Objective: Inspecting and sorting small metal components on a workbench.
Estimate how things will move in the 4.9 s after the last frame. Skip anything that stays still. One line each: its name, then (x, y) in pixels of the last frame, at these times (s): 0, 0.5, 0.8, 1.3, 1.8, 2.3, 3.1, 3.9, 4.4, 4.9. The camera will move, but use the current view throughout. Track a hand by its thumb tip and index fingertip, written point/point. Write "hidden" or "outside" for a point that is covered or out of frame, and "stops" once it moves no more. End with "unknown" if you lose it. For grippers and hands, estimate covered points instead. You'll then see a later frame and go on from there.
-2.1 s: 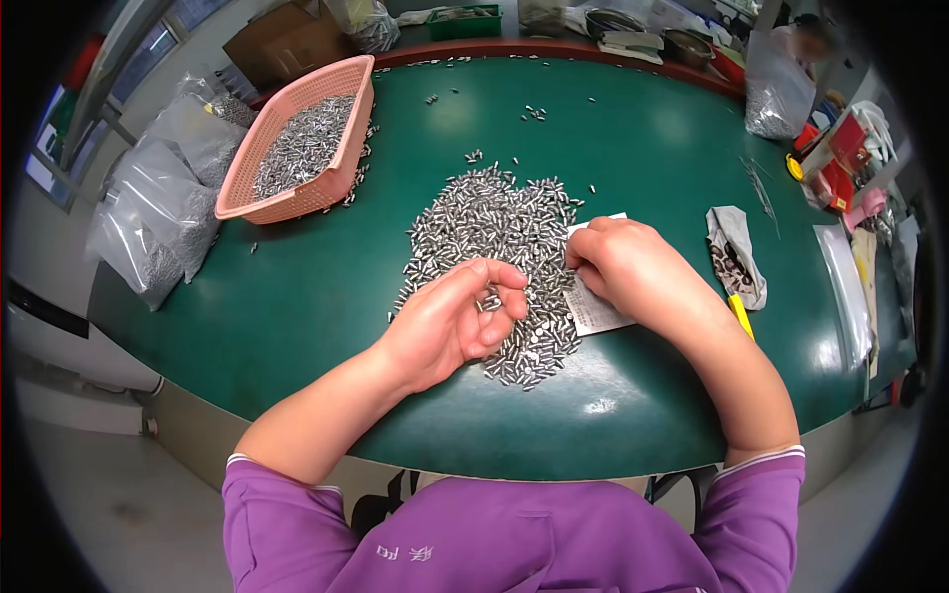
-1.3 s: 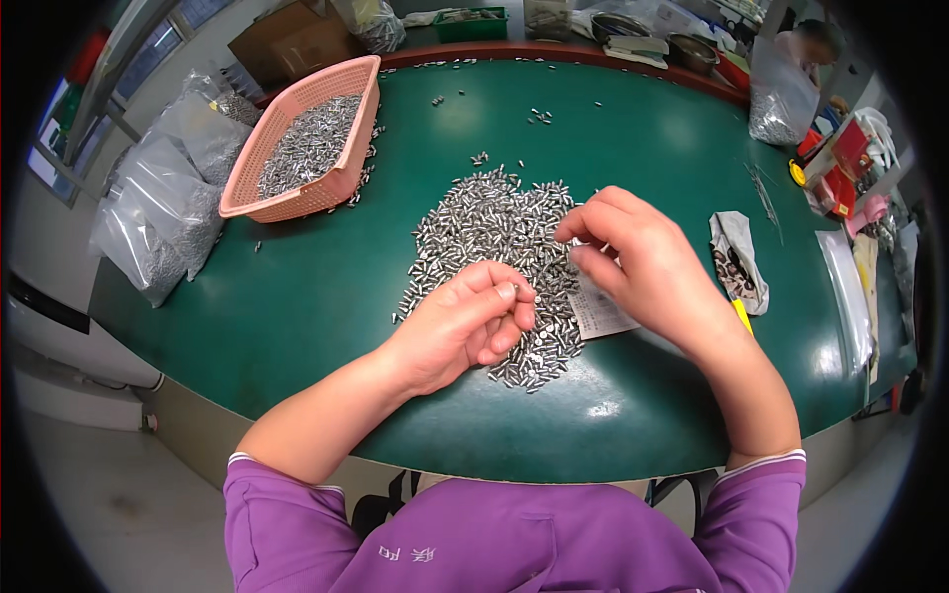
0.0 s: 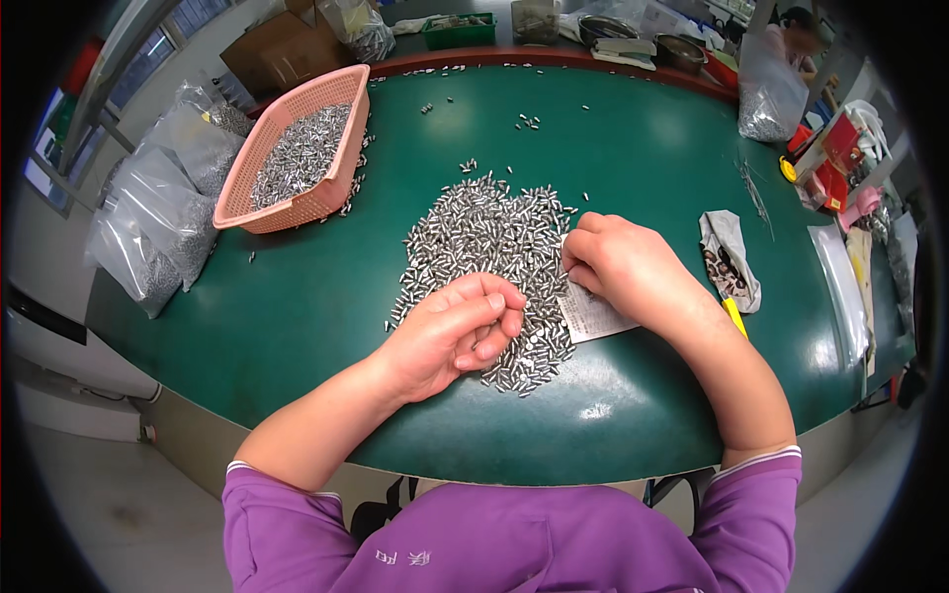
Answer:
right hand: (577, 271)/(577, 261) (526, 313)/(517, 300) (571, 285)/(567, 272) (576, 280)/(578, 269) (534, 287)/(528, 272) (585, 278)/(583, 273) (523, 307)/(524, 292) (582, 277)/(584, 266) (545, 300)/(546, 285) (575, 267)/(570, 255)

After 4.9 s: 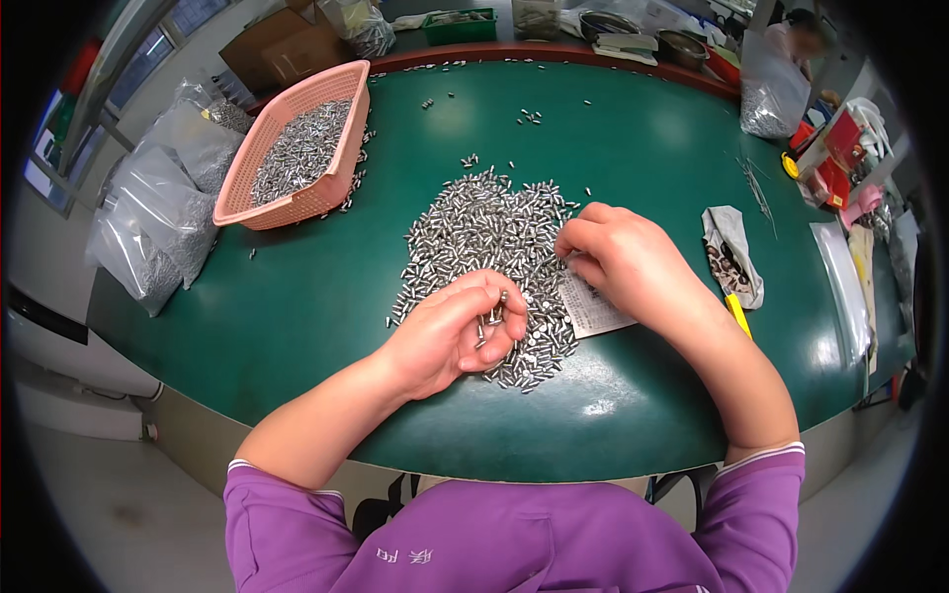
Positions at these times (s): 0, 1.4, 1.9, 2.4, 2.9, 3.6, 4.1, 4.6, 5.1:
handful of small metal parts: (488, 323) (482, 324) (469, 324) hidden hidden (486, 320) stops
left hand: (498, 293)/(516, 305) (500, 283)/(514, 302) (466, 257)/(478, 312) (509, 308)/(510, 303) (495, 279)/(503, 294) (490, 272)/(505, 291) stops
right hand: (578, 261)/(572, 249) (573, 276)/(577, 265) (565, 268)/(565, 254) (522, 316)/(508, 295) (519, 300)/(515, 279) stops

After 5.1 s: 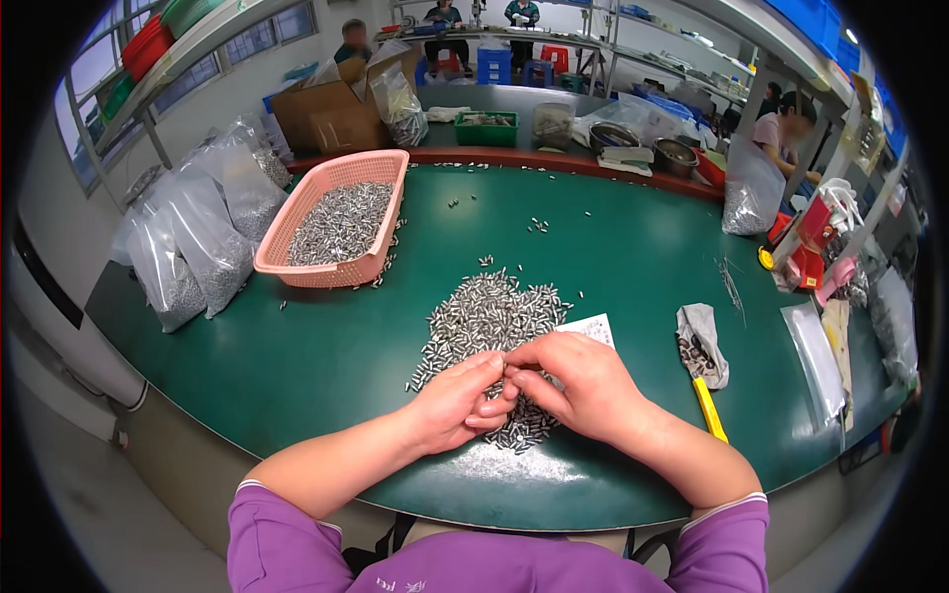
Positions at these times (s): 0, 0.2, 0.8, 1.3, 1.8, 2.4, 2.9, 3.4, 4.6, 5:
yellow utility knife: (709, 409) (709, 409) (709, 409) (709, 409) (705, 418) (639, 537) (618, 511) (616, 507) (704, 392) (704, 392)
handful of small metal parts: (492, 391) (494, 391) (412, 282) hidden hidden hidden hidden hidden hidden hidden
left hand: (500, 358)/(513, 370) (501, 358)/(513, 373) (408, 247)/(420, 256) (323, 217)/(318, 213) (562, 410)/(575, 398) (583, 477)/(600, 463) (578, 478)/(588, 473) (579, 481)/(586, 476) (475, 353)/(479, 343) (433, 299)/(439, 294)
right hand: (521, 381)/(518, 361) (520, 379)/(522, 361) (542, 373)/(533, 346) (713, 381)/(715, 366) (704, 433)/(716, 415) (628, 557)/(644, 512) (618, 542)/(629, 492) (619, 540)/(629, 490) (586, 349)/(578, 324) (541, 295)/(511, 280)

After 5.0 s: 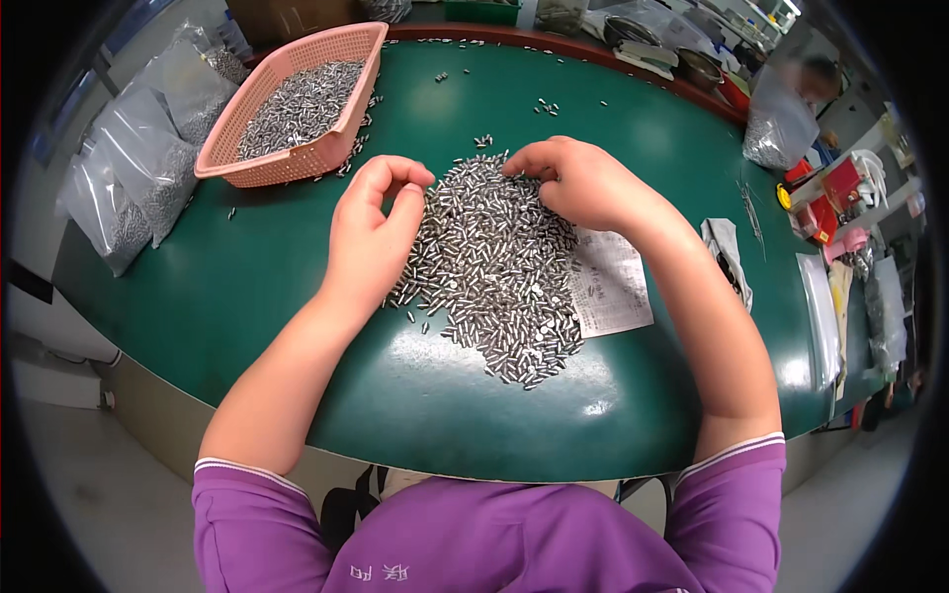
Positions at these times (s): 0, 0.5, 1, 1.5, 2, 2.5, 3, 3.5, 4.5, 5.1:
white printed paper slip: (608, 282) (608, 282) (608, 282) (604, 272) (615, 242) (580, 184) (593, 231) (674, 111) (640, 143) (582, 203)
left hand: (418, 188)/(425, 182) (450, 220)/(455, 217) (452, 218)/(458, 214) (379, 174)/(392, 169) (473, 136)/(479, 143) (502, 163)/(508, 172) (522, 171)/(529, 179) (457, 88)/(465, 91) (533, 172)/(537, 182) (528, 174)/(529, 185)
right hand: (554, 189)/(515, 169) (535, 213)/(501, 196) (580, 278)/(543, 265) (634, 275)/(639, 246) (645, 225)/(634, 202) (602, 161)/(595, 142) (621, 209)/(601, 194) (699, 107)/(696, 83) (683, 149)/(658, 113) (624, 244)/(601, 214)

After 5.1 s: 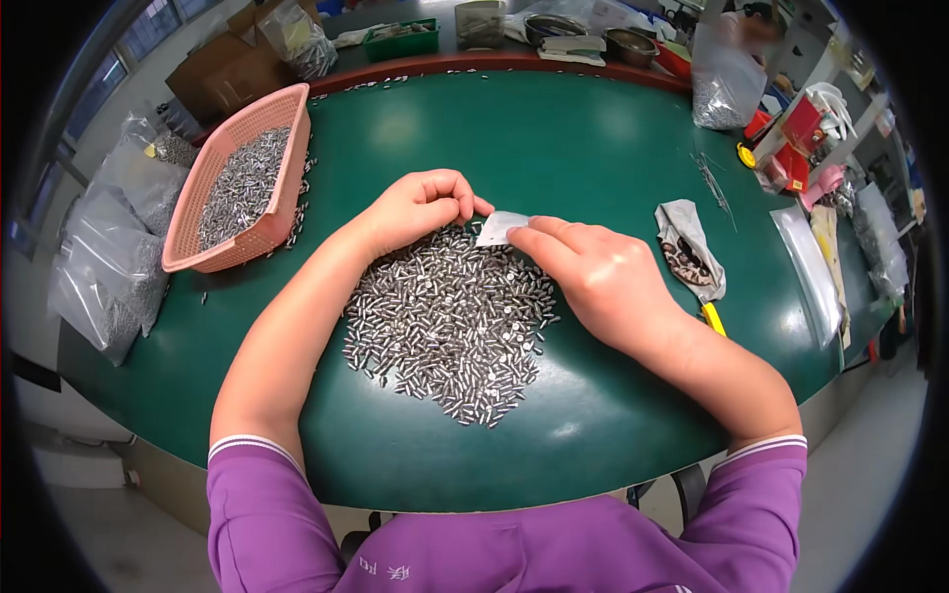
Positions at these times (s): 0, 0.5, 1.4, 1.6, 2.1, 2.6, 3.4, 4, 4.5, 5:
white printed paper slip: (504, 230) (499, 200) (463, 226) stops
small metal pin: hidden hidden hidden hidden hidden hidden (524, 364) (486, 380) (483, 381) (463, 366)
left hand: (460, 207)/(462, 217) (404, 214)/(412, 221) (395, 207)/(403, 210) (383, 197)/(391, 197) (359, 186)/(368, 187) (338, 180)/(349, 175) (465, 382)/(485, 379) (477, 376)/(491, 385) (471, 369)/(490, 387) (462, 371)/(466, 366)
right hand: (562, 258)/(530, 234) (530, 173)/(510, 152) (540, 203)/(520, 170) (621, 242)/(597, 216) (602, 589)/(594, 580) (635, 302)/(625, 274) (531, 364)/(538, 347) (524, 388)/(513, 374) (517, 387)/(503, 371) (575, 342)/(569, 320)

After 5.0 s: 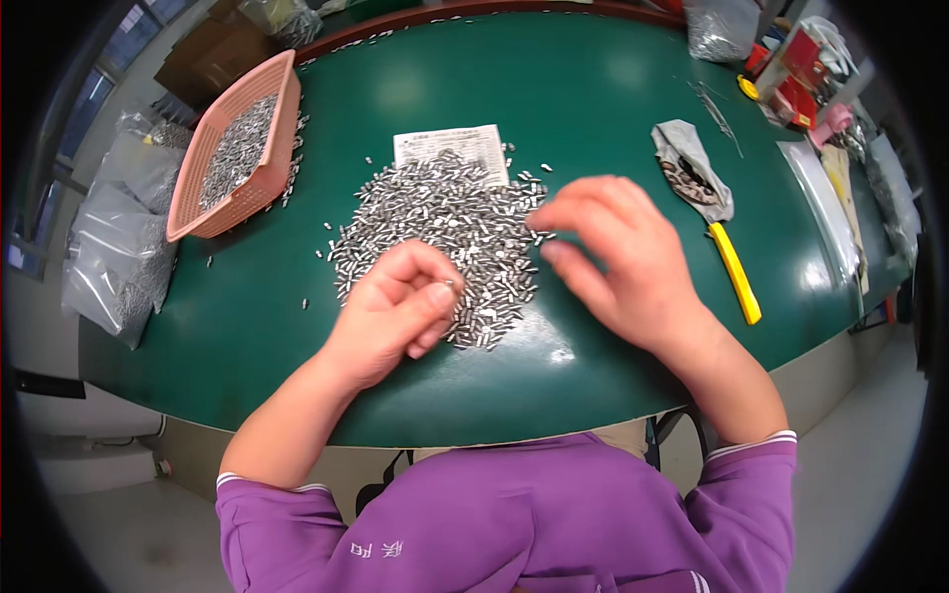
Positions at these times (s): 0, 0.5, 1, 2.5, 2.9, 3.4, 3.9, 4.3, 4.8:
yellow utility knife: (735, 273) (729, 266) (677, 243) (563, 404) (570, 412) (666, 271) (673, 214) stops
small metal pin: (449, 283) (526, 394) (527, 381) (528, 377) (532, 379) hidden hidden hidden hidden
left hand: (448, 288)/(453, 283) (523, 403)/(514, 394) (522, 387)/(518, 385) (520, 382)/(511, 382) (521, 382)/(511, 384) (486, 348)/(485, 349) (444, 242)/(469, 238) (499, 289)/(506, 274) (493, 280)/(502, 272)
right hand: (565, 252)/(554, 226) (730, 285)/(743, 268) (668, 263)/(677, 224) (595, 451)/(576, 395) (593, 451)/(579, 391) (678, 346)/(668, 284) (547, 269)/(544, 260) (527, 275)/(525, 263) (515, 286)/(510, 266)

